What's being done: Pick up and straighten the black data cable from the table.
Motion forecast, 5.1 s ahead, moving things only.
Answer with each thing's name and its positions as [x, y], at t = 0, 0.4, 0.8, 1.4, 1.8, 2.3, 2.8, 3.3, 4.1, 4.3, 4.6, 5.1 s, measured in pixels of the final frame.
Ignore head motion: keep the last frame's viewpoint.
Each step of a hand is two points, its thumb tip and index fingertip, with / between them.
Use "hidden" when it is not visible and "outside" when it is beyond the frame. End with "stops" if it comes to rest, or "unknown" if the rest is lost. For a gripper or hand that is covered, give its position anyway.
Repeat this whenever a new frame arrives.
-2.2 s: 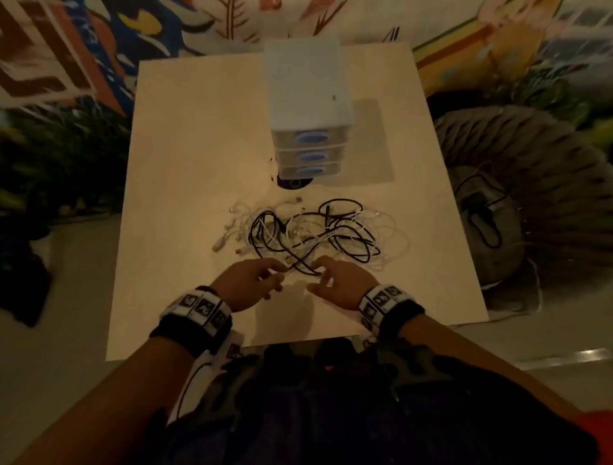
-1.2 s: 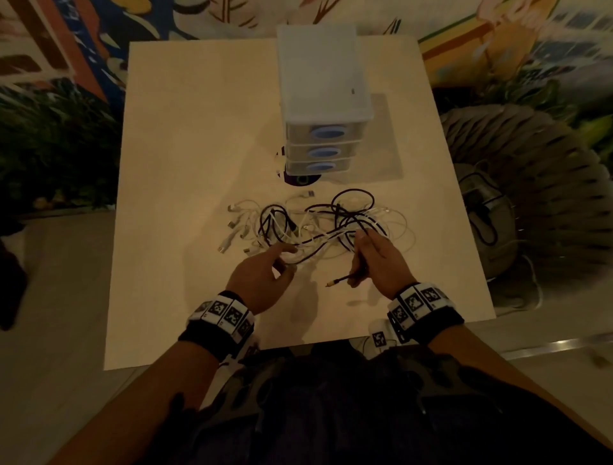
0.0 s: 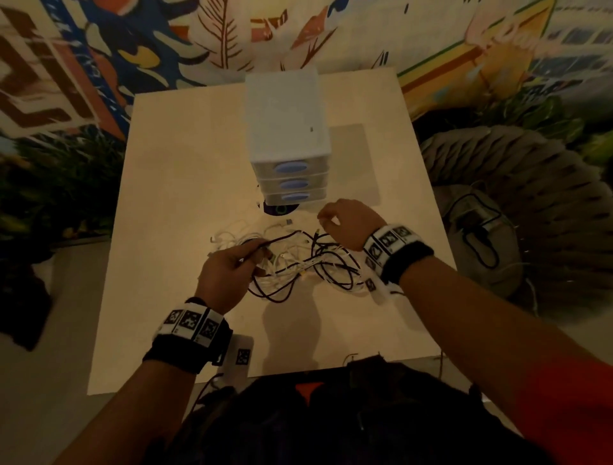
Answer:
black data cable with gold plugs: [302, 254] [284, 227] [295, 225] [310, 239] [309, 228] [305, 206] [311, 201] [328, 211] [307, 218] [317, 212] [322, 204] [309, 203]
left hand: [258, 252]/[269, 241] [240, 232]/[250, 222] [245, 218]/[257, 213] [263, 221]/[269, 218] [260, 212]/[272, 210] [254, 207]/[265, 208] [296, 209]/[292, 189] [263, 184]/[273, 189] [217, 206]/[231, 202] [236, 214]/[244, 204] [311, 233]/[306, 208] [289, 204]/[303, 207]
right hand: [324, 219]/[322, 217] [299, 239]/[306, 237] [311, 252]/[314, 244] [333, 239]/[329, 238] [325, 225]/[324, 228] [322, 216]/[323, 222] [318, 202]/[313, 198] [336, 225]/[331, 231] [344, 206]/[344, 212] [351, 190]/[348, 192] [327, 179]/[326, 175] [359, 188]/[352, 182]

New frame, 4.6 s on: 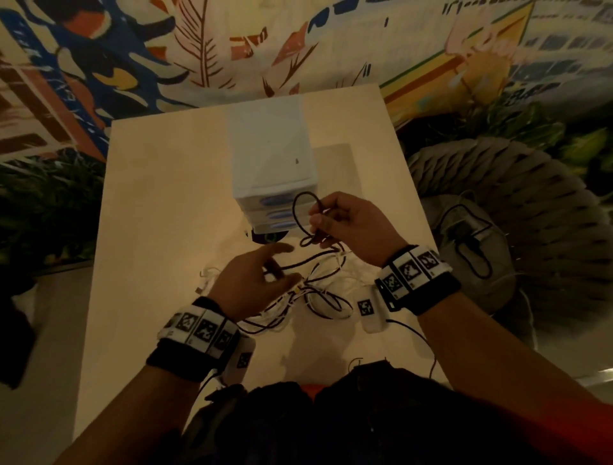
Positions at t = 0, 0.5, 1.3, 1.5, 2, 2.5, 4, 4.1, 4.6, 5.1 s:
black data cable with gold plugs: [311, 240] [298, 236] [311, 235] [315, 238] [312, 232] [323, 240] [333, 246] [309, 263] [318, 267] [319, 255]
tangle of white cables: [292, 299] [292, 299] [292, 299] [292, 299] [292, 299] [292, 299] [257, 288] [255, 290] [251, 292] [256, 286]
left hand: [301, 273]/[294, 244] [276, 241]/[291, 244] [262, 257]/[242, 212] [281, 257]/[274, 214] [304, 237]/[310, 243] [316, 249]/[297, 205] [307, 283]/[302, 278] [302, 284]/[297, 277] [304, 278]/[301, 273] [295, 276]/[294, 273]
right hand: [315, 218]/[313, 213] [348, 220]/[341, 214] [363, 221]/[356, 227] [355, 221]/[349, 226] [339, 232]/[330, 237] [322, 259]/[318, 261] [300, 271]/[318, 275] [304, 266]/[322, 273] [331, 258]/[336, 265] [348, 234]/[356, 245]

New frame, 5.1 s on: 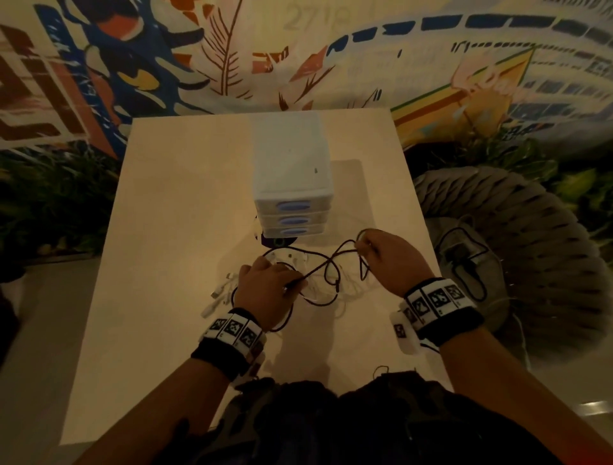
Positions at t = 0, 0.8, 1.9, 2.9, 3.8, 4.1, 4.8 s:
black data cable with gold plugs: [329, 261] [325, 268] [329, 259] [327, 226] [338, 304] [319, 330] [309, 271]
left hand: [305, 280]/[302, 278] [290, 279]/[290, 278] [307, 288]/[301, 262] [215, 227]/[232, 239] [307, 335]/[315, 336] [294, 340]/[300, 338] [253, 288]/[252, 303]
right hand: [359, 243]/[366, 254] [354, 250]/[365, 263] [357, 235]/[351, 251] [415, 231]/[417, 256] [307, 251]/[307, 236] [284, 253]/[283, 266] [286, 228]/[278, 243]

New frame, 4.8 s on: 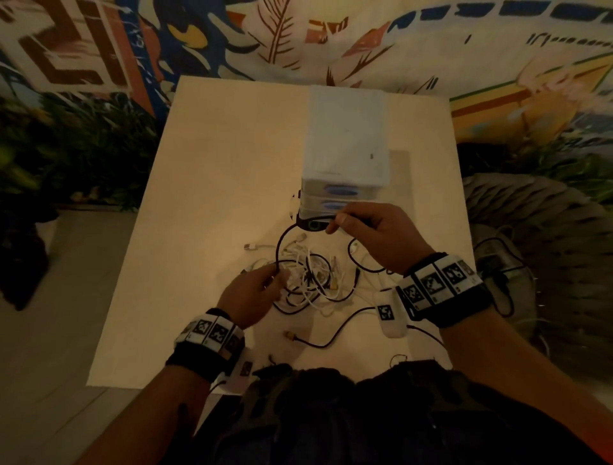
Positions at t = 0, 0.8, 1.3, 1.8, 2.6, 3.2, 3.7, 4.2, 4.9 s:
black data cable with gold plugs: [352, 261] [360, 212] [366, 184] [402, 190] [380, 272] [366, 266] [289, 366] [322, 295] [365, 349]
left hand: [289, 268]/[285, 283] [265, 217]/[253, 237] [237, 191]/[236, 189] [386, 288]/[380, 221] [322, 215]/[337, 232] [292, 253]/[319, 239] [300, 297]/[305, 320] [182, 244]/[200, 229] [301, 260]/[300, 331]
right hand: [339, 213]/[329, 227] [428, 235]/[426, 264] [428, 245]/[455, 251] [396, 281]/[398, 263] [402, 335]/[400, 330] [453, 246]/[440, 245] [303, 300]/[303, 274] [497, 326]/[490, 324] [404, 398]/[415, 352]

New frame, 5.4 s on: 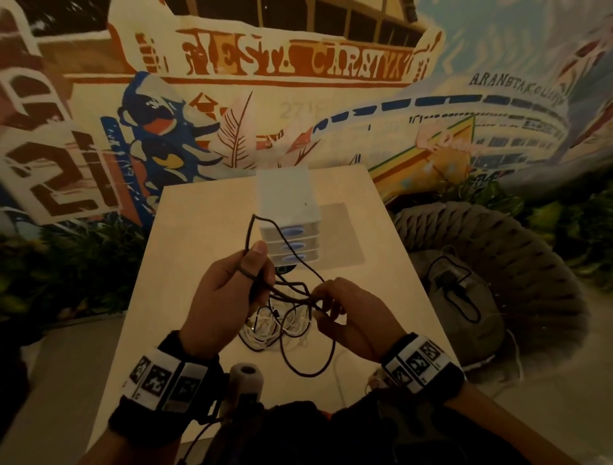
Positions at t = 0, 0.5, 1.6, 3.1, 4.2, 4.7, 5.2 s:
black data cable with gold plugs: [295, 292] [299, 280] [300, 343] [297, 336] [310, 314] [308, 369] [284, 337]
left hand: [259, 244]/[271, 284] [250, 250]/[267, 277] [290, 301]/[294, 270] [281, 247]/[295, 232] [292, 255]/[289, 287] [114, 219]/[146, 226] [138, 215]/[170, 241]
right hand: [316, 318]/[312, 298] [347, 270]/[346, 291] [322, 271]/[322, 276] [298, 272]/[282, 279] [322, 270]/[319, 282] [464, 315]/[461, 319] [517, 461]/[506, 448]

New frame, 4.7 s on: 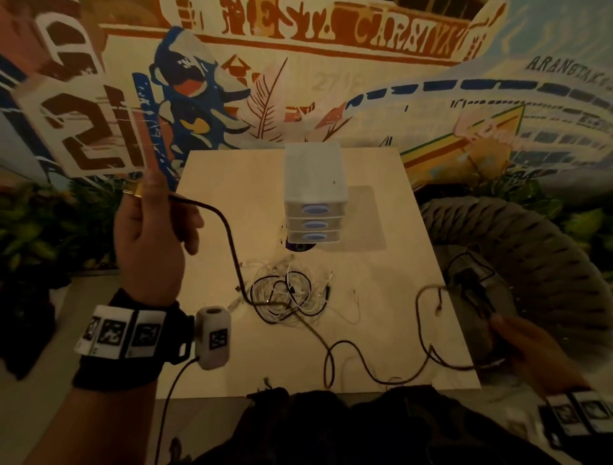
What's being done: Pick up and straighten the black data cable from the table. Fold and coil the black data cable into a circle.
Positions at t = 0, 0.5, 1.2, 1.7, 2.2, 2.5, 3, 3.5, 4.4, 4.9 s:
black data cable with gold plugs: [328, 350] [304, 315] [270, 254] [289, 313] [245, 332] [263, 302] [255, 327] [249, 326] [285, 308] [276, 321]
short black cable: [287, 294] [287, 294] [287, 294] [287, 294] [287, 294] [287, 294] [287, 294] [287, 294] [285, 283] [288, 282]
left hand: [148, 175]/[180, 186] [174, 173]/[203, 204] [158, 174]/[192, 181] [130, 173]/[157, 196] [222, 217]/[246, 197] [263, 225]/[290, 220] [191, 210]/[219, 237] [245, 256]/[263, 279] [306, 294]/[303, 305] [284, 286]/[290, 294]
right hand: [493, 317]/[489, 320] outside/[514, 453] [323, 299]/[348, 324] unknown

